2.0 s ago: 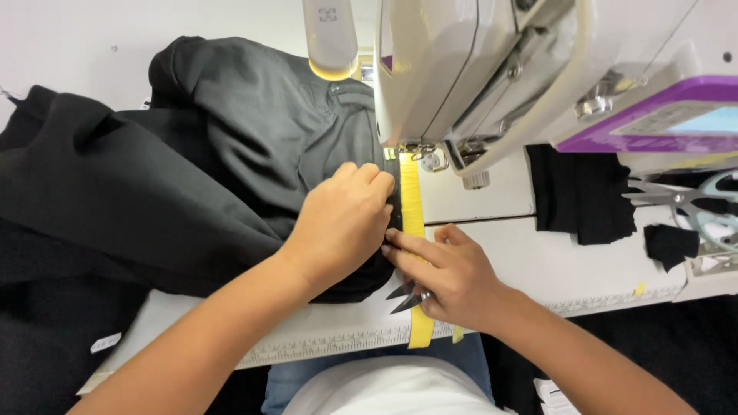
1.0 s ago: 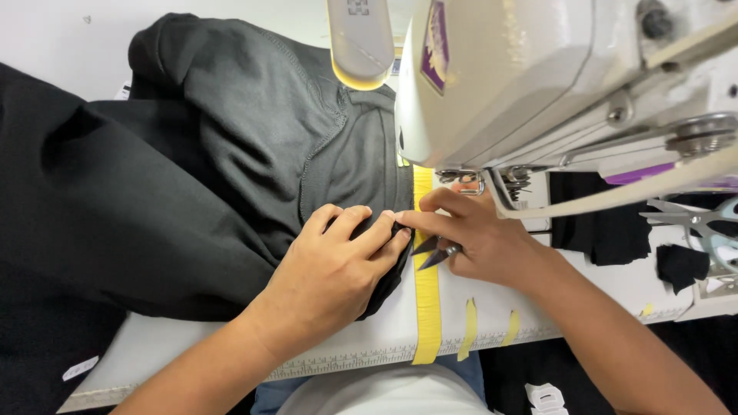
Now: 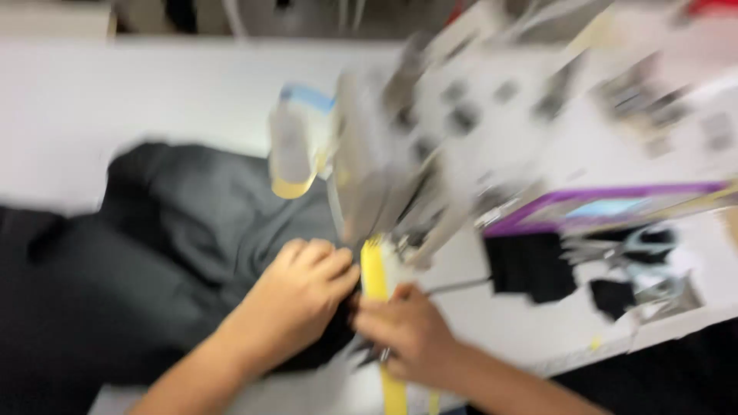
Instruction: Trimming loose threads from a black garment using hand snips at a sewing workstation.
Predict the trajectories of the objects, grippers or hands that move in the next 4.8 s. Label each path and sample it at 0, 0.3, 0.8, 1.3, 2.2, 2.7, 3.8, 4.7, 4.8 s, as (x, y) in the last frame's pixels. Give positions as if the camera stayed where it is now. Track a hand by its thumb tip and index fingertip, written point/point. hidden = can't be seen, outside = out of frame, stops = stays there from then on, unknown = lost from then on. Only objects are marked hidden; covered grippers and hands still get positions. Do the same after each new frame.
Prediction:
metal thread snips: (379, 353) (380, 347) (404, 305) (381, 259) (390, 339) (508, 256) stops
black garment: (196, 265) (203, 246) (207, 262) (204, 260) (204, 261) (211, 263) (202, 258) (203, 270) (202, 271)
left hand: (343, 294)/(344, 289) (359, 276)/(348, 281) (352, 245)/(350, 250) (349, 244)/(351, 247) (355, 241)/(349, 247) (364, 296)/(361, 294) (350, 318)/(358, 299) (352, 287)/(350, 296) (345, 282)/(344, 291)
right hand: (380, 345)/(350, 322) (384, 339)/(354, 316) (390, 311)/(391, 280) (393, 270)/(402, 264) (373, 356)/(365, 307) (495, 265)/(515, 237) (376, 280)/(377, 280) (383, 330)/(367, 312) (384, 329)/(368, 312)

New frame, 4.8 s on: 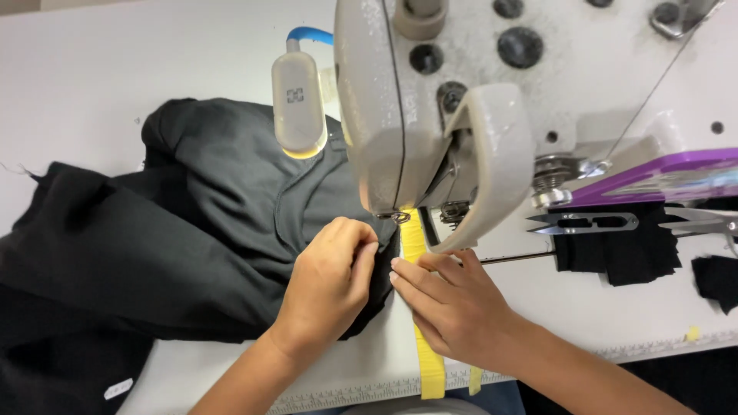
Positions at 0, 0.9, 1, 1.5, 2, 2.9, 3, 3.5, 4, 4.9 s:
left hand: (370, 245)/(367, 254) (361, 221)/(360, 226) (367, 231)/(362, 216) (365, 234)/(364, 221) (369, 236)/(364, 218) (355, 232)/(362, 201) (360, 236)/(372, 208) (376, 233)/(377, 222) (372, 228)/(379, 229) (367, 229)/(358, 214)
right hand: (412, 295)/(395, 277) (387, 240)/(375, 231) (386, 237)/(384, 250) (382, 225)/(383, 213) (368, 221)/(381, 212) (388, 236)/(385, 225) (391, 231)/(393, 221) (380, 229)/(396, 219) (392, 233)/(405, 231) (387, 234)/(396, 243)

